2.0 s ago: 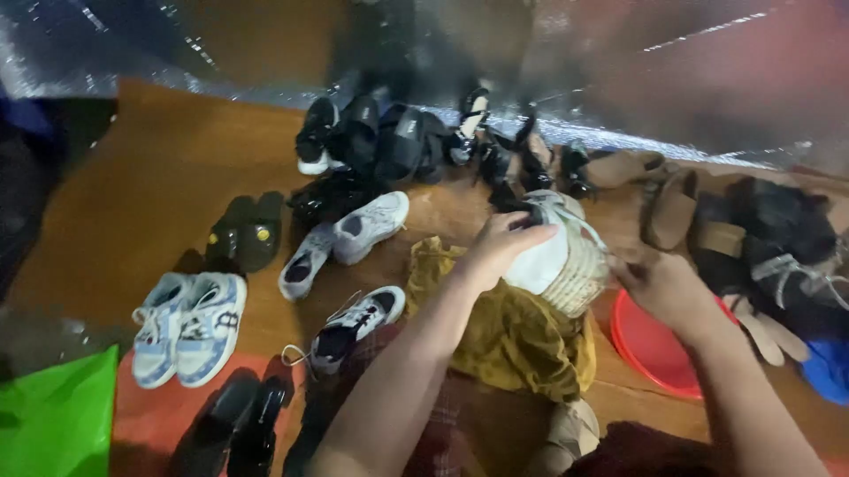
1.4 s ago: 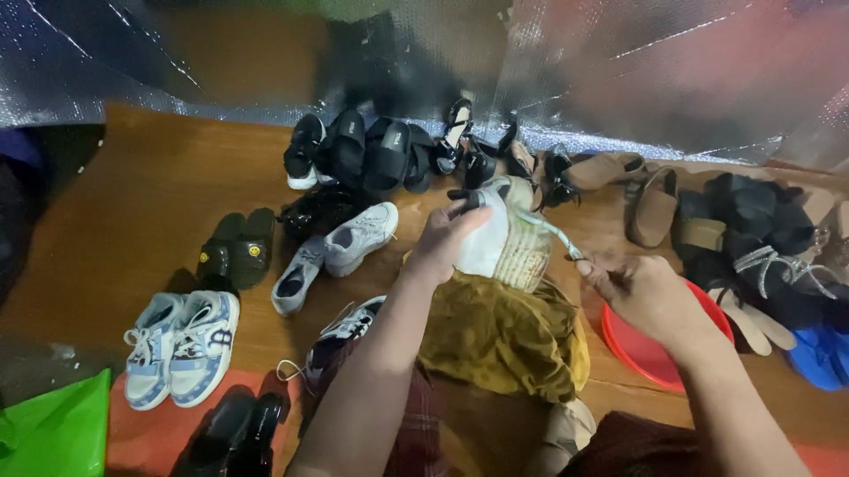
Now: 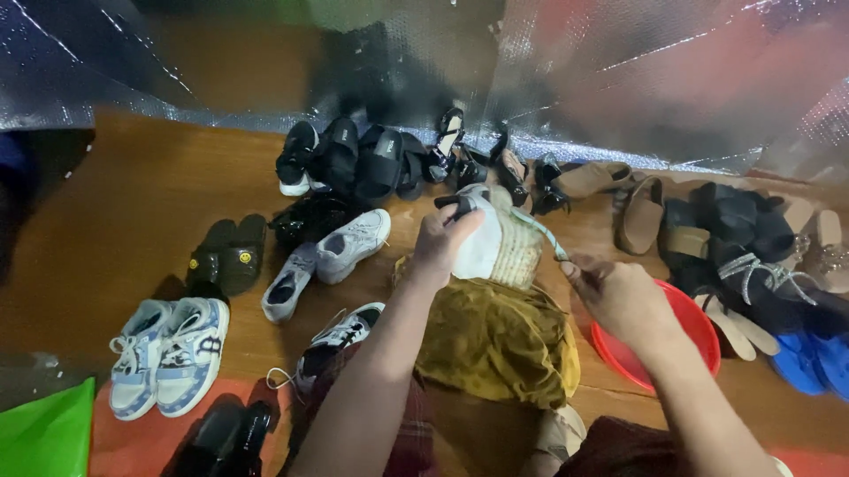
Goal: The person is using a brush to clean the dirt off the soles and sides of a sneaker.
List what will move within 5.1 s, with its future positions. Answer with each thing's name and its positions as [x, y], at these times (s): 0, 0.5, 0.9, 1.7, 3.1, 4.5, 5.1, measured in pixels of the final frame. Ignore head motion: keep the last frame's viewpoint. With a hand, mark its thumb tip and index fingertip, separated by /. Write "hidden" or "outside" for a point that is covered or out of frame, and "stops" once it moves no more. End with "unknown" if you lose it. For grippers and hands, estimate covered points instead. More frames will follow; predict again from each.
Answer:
white and black chunky sneaker: [495, 241] [483, 226] [497, 235] [488, 228] [493, 218] [490, 234] [495, 246]
pale green toothbrush: [549, 238] [540, 239] [549, 242] [519, 245] [535, 247] [527, 262] [530, 232]
left hand: [487, 212]/[479, 214] [468, 195]/[465, 203] [483, 203]/[475, 205] [471, 184]/[451, 193] [486, 200]/[488, 210] [474, 182]/[473, 193] [494, 191]/[476, 204]
right hand: [566, 275]/[581, 290] [548, 274]/[553, 265] [549, 281]/[555, 274] [518, 270]/[528, 287] [524, 275]/[525, 291] [523, 297]/[528, 310] [530, 255]/[543, 271]

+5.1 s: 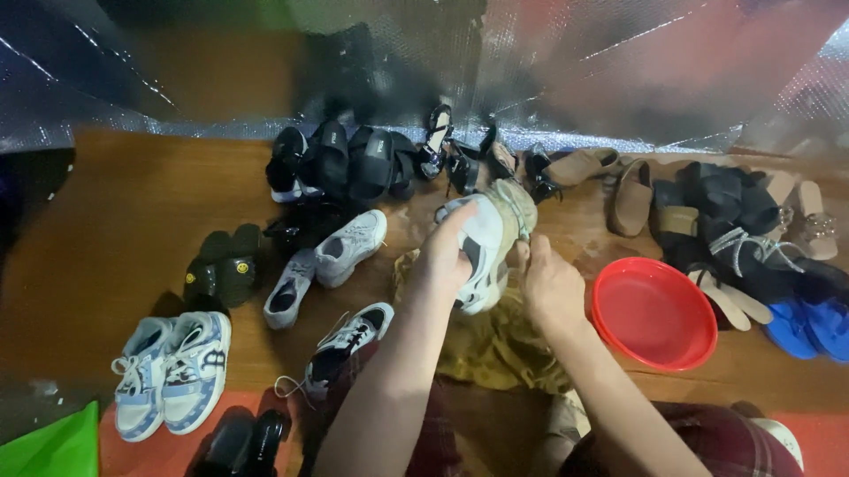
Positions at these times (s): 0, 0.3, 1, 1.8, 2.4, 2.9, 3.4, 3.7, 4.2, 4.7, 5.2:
white and black chunky sneaker: [490, 241] [478, 240] [486, 251] [481, 245] [491, 232] [489, 219] [473, 209] [455, 217] [455, 227] [455, 225] [467, 243]
pale green toothbrush: [521, 225] [514, 253] [546, 226] [629, 258] [639, 342] [604, 262] [501, 224] [488, 223] [467, 226] [493, 223] [500, 221]
left hand: [487, 186]/[467, 200] [465, 184]/[458, 189] [478, 195]/[472, 196] [467, 197]/[465, 203] [455, 207]/[468, 211] [478, 212]/[484, 209] [437, 190]/[451, 202] [420, 187]/[434, 193] [419, 187]/[420, 189] [448, 167]/[433, 188] [458, 192]/[449, 239]
right hand: [523, 248]/[536, 262] [523, 280]/[537, 286] [554, 243]/[574, 252] [649, 280]/[664, 281] [641, 338]/[645, 352] [618, 285]/[607, 278] [537, 290]/[536, 288] [505, 264]/[491, 231] [500, 283]/[482, 237] [514, 269]/[495, 236] [528, 267]/[524, 259]

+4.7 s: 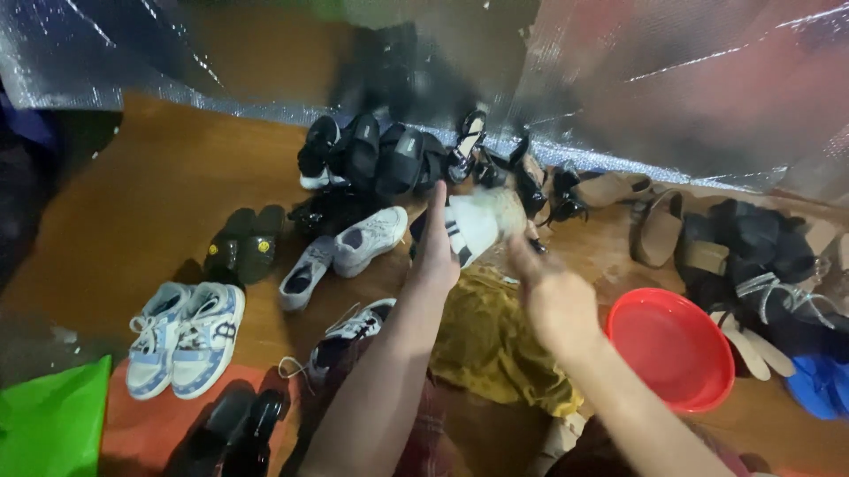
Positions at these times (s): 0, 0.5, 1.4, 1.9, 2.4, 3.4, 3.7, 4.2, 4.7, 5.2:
white and black chunky sneaker: [472, 225] [483, 244] [485, 264] [543, 257] [529, 251] [581, 261] [588, 261] [620, 235] [655, 230] [514, 215]
pale green toothbrush: [511, 228] [519, 227] [553, 235] [600, 212] [599, 187] [605, 139] [601, 132] [668, 116] [723, 113] [667, 169]
left hand: [471, 167]/[456, 187] [480, 194]/[465, 238] [467, 217]/[457, 243] [515, 308]/[476, 303] [507, 226]/[505, 214] [561, 285]/[570, 211] [546, 303]/[600, 201] [559, 255]/[563, 208] [585, 260]/[585, 257] [516, 207]/[523, 219]
right hand: [527, 275]/[511, 241] [540, 275]/[538, 268] [558, 261]/[557, 247] [600, 205]/[582, 235] [578, 243]/[592, 188] [664, 208]/[620, 214] [664, 205]/[621, 202] [716, 210]/[664, 194] [753, 222]/[697, 208] [664, 199]/[643, 206]

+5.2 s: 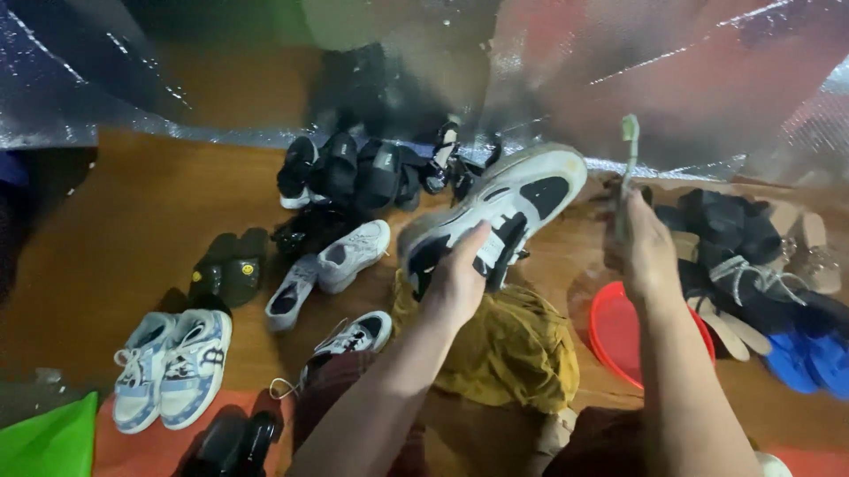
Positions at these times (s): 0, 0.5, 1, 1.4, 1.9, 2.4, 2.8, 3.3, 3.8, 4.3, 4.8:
white and black chunky sneaker: [491, 219] [452, 224] [471, 222] [479, 217] [482, 216] [482, 221] [485, 230] [500, 220] [502, 236] [479, 228] [469, 242]
pale green toothbrush: [629, 166] [497, 224] [548, 191] [566, 200] [551, 201] [552, 203] [562, 201] [631, 338] [614, 363] [569, 230] [562, 234]
left hand: [491, 210]/[500, 221] [495, 209]/[468, 230] [478, 238]/[487, 234] [479, 212]/[476, 229] [472, 203]/[477, 215] [477, 210]/[477, 223] [483, 217]/[479, 231] [485, 219]/[486, 231] [474, 266]/[485, 238] [461, 220]/[469, 221] [467, 211]/[447, 225]
right hand: [628, 194]/[612, 202] [506, 283]/[501, 230] [545, 245]/[549, 201] [554, 266]/[572, 223] [558, 255]/[553, 214] [554, 260]/[556, 215] [557, 258]/[557, 216] [624, 369]/[627, 354] [614, 372]/[618, 366] [570, 282]/[574, 248] [568, 283]/[565, 248]

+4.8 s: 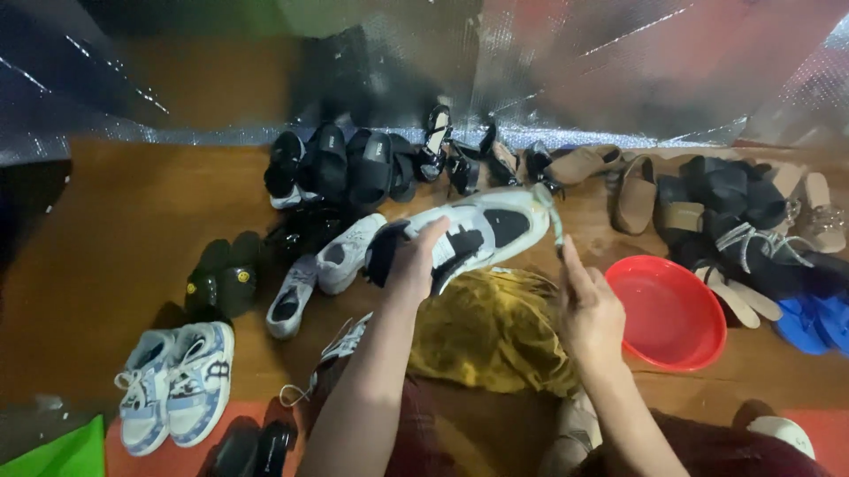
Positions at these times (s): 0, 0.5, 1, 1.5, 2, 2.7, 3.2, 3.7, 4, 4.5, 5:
white and black chunky sneaker: [460, 238] [448, 225] [456, 224] [465, 229] [461, 228] [452, 238] [467, 239] [462, 239] [466, 240] [461, 235] [453, 230]
pale green toothbrush: [556, 225] [545, 238] [532, 219] [541, 203] [504, 232] [504, 246] [531, 231] [531, 233] [536, 223] [503, 242] [536, 205]
left hand: [456, 208]/[437, 222] [428, 202]/[414, 217] [430, 201]/[428, 212] [450, 204]/[439, 215] [484, 220]/[467, 221] [493, 240]/[488, 228] [464, 287]/[459, 273] [443, 328]/[436, 310] [442, 333]/[433, 314] [510, 238]/[499, 217] [495, 235]/[482, 223]
right hand: [565, 275]/[560, 239] [565, 278]/[554, 246] [543, 261]/[538, 230] [552, 254]/[545, 223] [520, 273]/[518, 235] [534, 286]/[522, 266] [548, 274]/[541, 248] [545, 280]/[535, 242] [552, 271]/[544, 244] [528, 287]/[514, 258] [532, 255]/[535, 223]

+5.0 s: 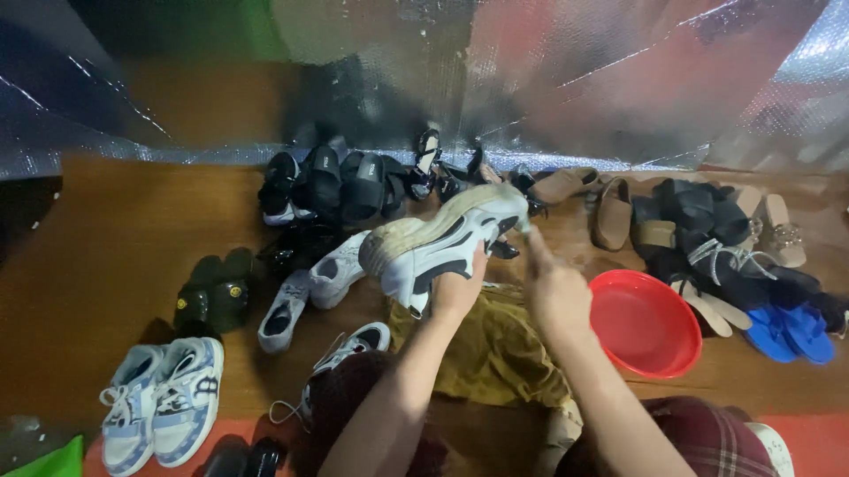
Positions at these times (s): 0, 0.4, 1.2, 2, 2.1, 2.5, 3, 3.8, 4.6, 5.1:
white and black chunky sneaker: [444, 242] [447, 234] [453, 229] [470, 242] [470, 240] [462, 235] [461, 233] [460, 239] [456, 237] [461, 227]
pale green toothbrush: [523, 219] [503, 227] [473, 254] [460, 265] [496, 244] [516, 224] [501, 234] [523, 223] [494, 277] [624, 353]
left hand: [485, 247]/[472, 236] [467, 212]/[456, 239] [428, 210]/[444, 210] [420, 207]/[453, 214] [419, 207]/[452, 211] [428, 213]/[448, 216] [414, 217]/[434, 220] [404, 221]/[428, 224] [402, 230]/[426, 230] [399, 223]/[430, 217]
right hand: [520, 266]/[522, 235] [510, 278]/[505, 241] [493, 299]/[484, 258] [484, 303]/[473, 271] [509, 288]/[498, 257] [522, 273]/[521, 243] [518, 276]/[508, 241] [540, 267]/[529, 234] [494, 318]/[502, 288] [618, 350]/[636, 370]

